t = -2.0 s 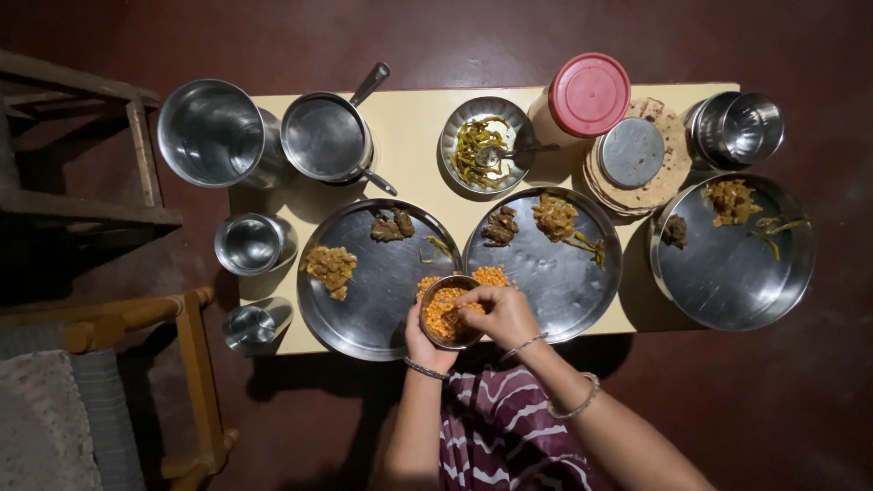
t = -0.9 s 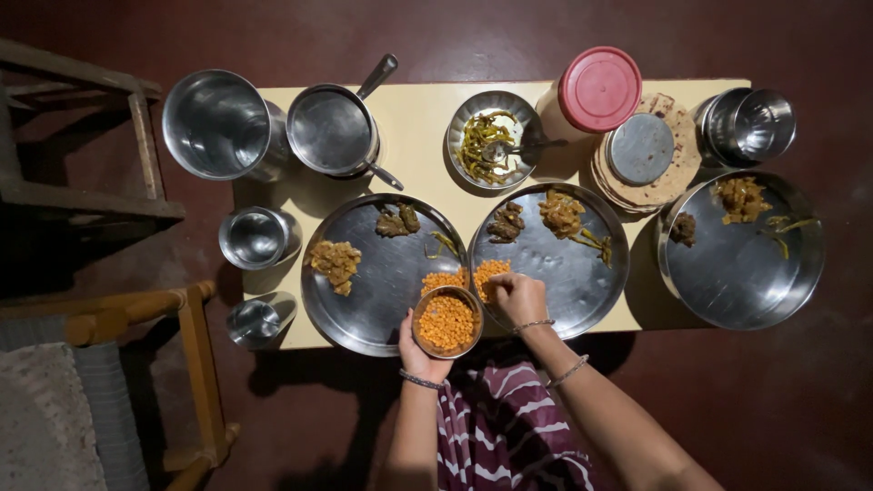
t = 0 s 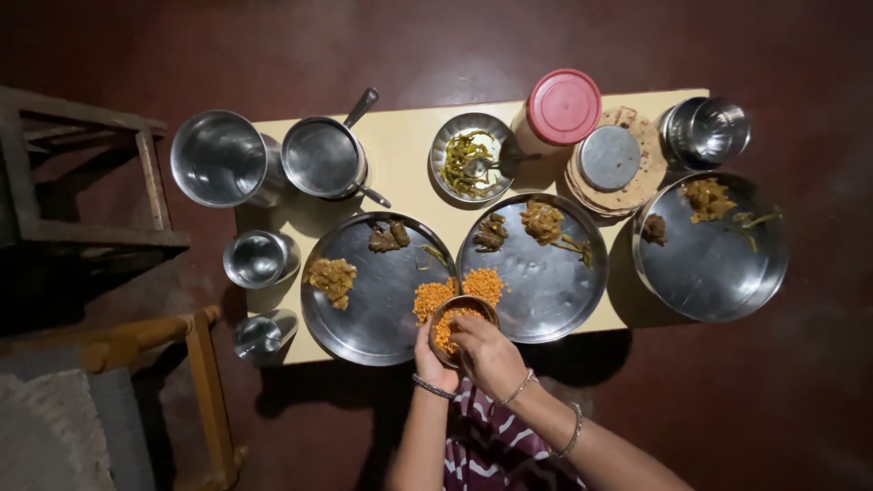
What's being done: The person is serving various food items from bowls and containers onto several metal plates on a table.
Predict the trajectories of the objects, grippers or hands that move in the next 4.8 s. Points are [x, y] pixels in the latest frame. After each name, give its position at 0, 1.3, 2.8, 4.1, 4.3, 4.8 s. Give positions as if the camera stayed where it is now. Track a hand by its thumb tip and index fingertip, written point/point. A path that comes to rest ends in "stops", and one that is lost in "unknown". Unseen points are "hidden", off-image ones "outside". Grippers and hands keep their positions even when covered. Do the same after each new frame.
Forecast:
small steel snack bowl: [462, 330] [611, 333] [652, 320] [685, 319] [693, 320] [693, 324]
left hand: [426, 319]/[446, 307] [571, 306]/[597, 305] [620, 293]/[642, 290] [649, 293]/[671, 289] [657, 292]/[678, 293] [656, 297]/[677, 298]
right hand: [464, 351]/[454, 334] [598, 345]/[597, 328] [674, 272]/[672, 265] [705, 323]/[702, 292] [692, 340]/[694, 304] [680, 339]/[674, 325]

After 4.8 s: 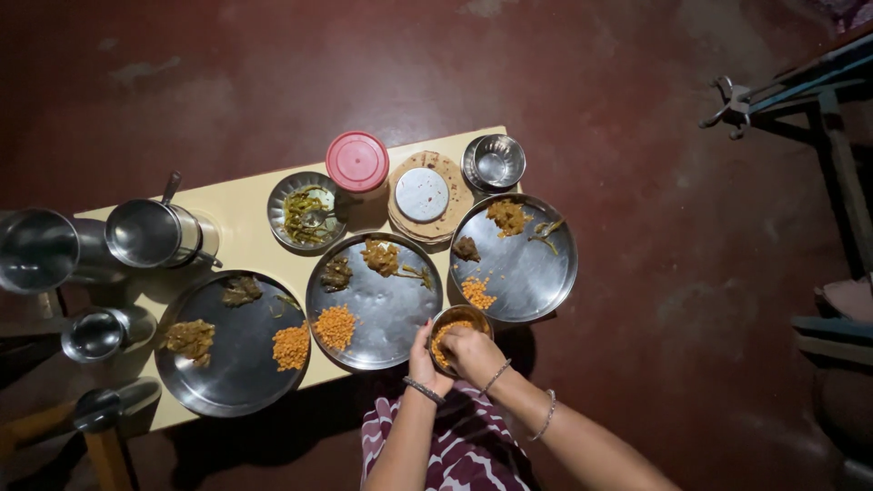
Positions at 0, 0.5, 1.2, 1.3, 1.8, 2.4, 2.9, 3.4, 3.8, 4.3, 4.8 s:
left hand: [427, 321]/[446, 318] [430, 319]/[453, 314] [425, 327]/[448, 321] [424, 328]/[446, 321] [421, 331]/[443, 324] [415, 336]/[438, 328] [414, 334]/[437, 325] [422, 329]/[443, 320] [425, 331]/[447, 324] stops
right hand: [449, 355]/[443, 343] [462, 336]/[459, 328] [484, 306]/[483, 299] [486, 306]/[483, 301] [483, 306]/[479, 301] [490, 297]/[482, 285] [484, 301]/[475, 285] [470, 343]/[454, 327] [461, 361]/[449, 336] [446, 368]/[447, 358] [457, 358]/[455, 351]

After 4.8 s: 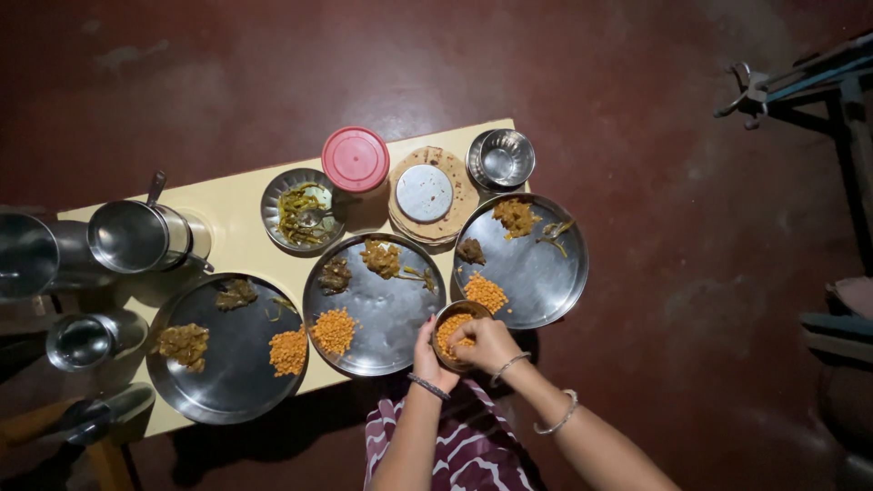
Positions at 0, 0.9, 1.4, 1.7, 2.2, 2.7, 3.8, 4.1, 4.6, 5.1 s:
right hand: [457, 348]/[455, 340] [491, 298]/[488, 293] [496, 297]/[496, 293] [489, 312]/[488, 304] [464, 347]/[454, 321] [450, 361]/[449, 350] [493, 307]/[496, 302] [493, 299]/[490, 293] [498, 294]/[494, 286] [450, 345]/[438, 322]

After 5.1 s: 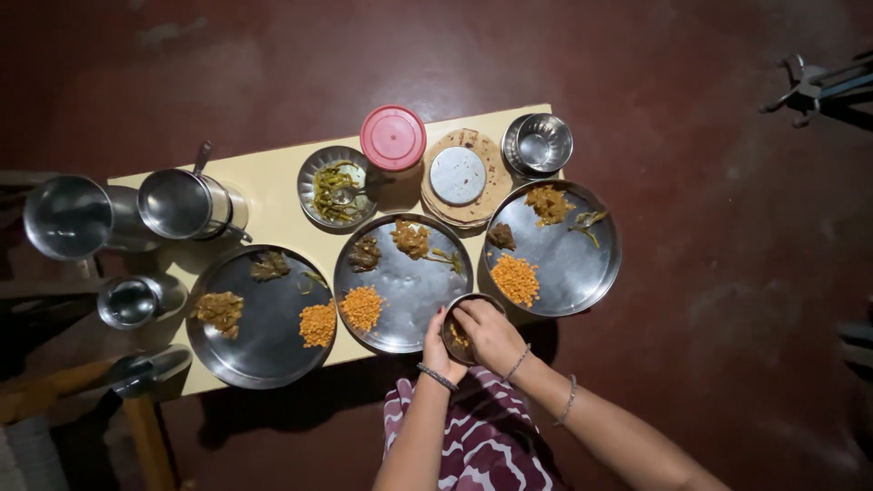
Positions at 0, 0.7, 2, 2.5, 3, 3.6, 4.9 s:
small steel snack bowl: [473, 329] [447, 341] [347, 369] [345, 370] [346, 366] [348, 367] [305, 381]
left hand: [440, 309]/[463, 303] [413, 324]/[435, 319] [312, 356]/[336, 343] [311, 360]/[335, 348] [312, 354]/[337, 342] [314, 357]/[333, 348] [269, 376]/[295, 358]
right hand: [467, 332]/[456, 307] [439, 369]/[424, 345] [367, 341]/[366, 335] [380, 309]/[381, 303] [368, 317]/[365, 311] [341, 377]/[323, 353] [324, 323]/[323, 317]

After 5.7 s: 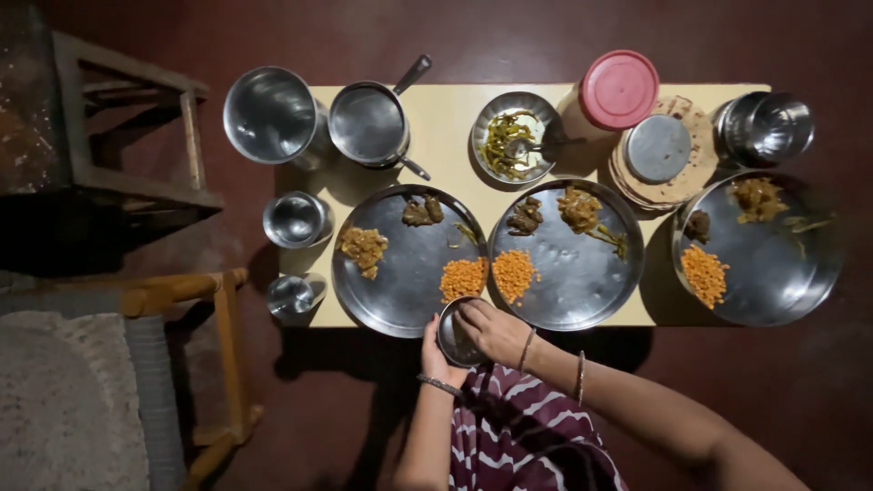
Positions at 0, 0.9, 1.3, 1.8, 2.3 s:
small steel snack bowl: [467, 331] [493, 305] [479, 322] [471, 323] [471, 328]
left hand: [433, 316]/[459, 306] [480, 294]/[474, 280] [453, 316]/[456, 297] [438, 319]/[450, 305] [437, 322]/[451, 307]
right hand: [475, 336]/[458, 311] [501, 308]/[489, 302] [520, 282]/[509, 275] [530, 291]/[524, 276] [533, 277]/[529, 263]

